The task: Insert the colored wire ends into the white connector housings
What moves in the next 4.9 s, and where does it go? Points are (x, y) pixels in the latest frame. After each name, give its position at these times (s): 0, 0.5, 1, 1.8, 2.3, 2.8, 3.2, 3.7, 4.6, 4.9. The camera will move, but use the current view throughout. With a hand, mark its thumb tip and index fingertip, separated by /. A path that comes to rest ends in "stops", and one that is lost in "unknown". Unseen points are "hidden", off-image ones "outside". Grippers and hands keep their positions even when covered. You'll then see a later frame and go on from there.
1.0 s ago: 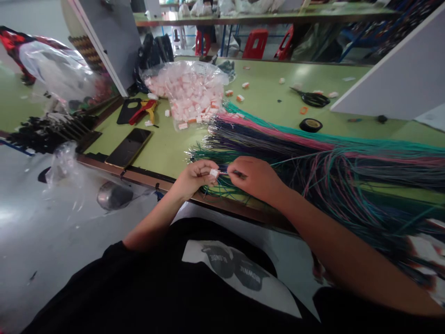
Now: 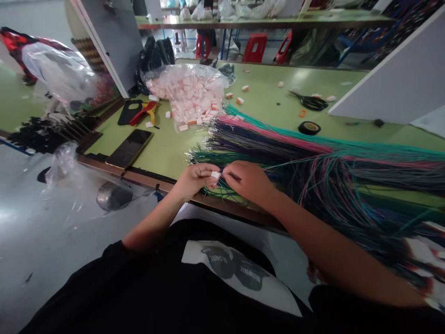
white connector housing with colored wires: (216, 174) (240, 163) (287, 109) (327, 128) (298, 125) (285, 124) (287, 116) (295, 116) (302, 121) (303, 124)
black tape roll: (309, 128) (309, 128) (309, 128) (309, 128) (309, 128) (304, 134) (297, 140) (293, 154) hidden hidden
left hand: (222, 179)/(218, 171) (238, 166)/(248, 158) (280, 137)/(280, 127) (295, 155)/(294, 154) (282, 145)/(280, 145) (270, 147)/(270, 142) (275, 139)/(272, 136) (279, 142)/(278, 140) (284, 148)/(282, 144) (280, 151)/(285, 148)
right hand: (226, 173)/(223, 180) (223, 180)/(221, 170) (273, 146)/(262, 159) (309, 125)/(312, 132) (322, 123)/(317, 125) unknown

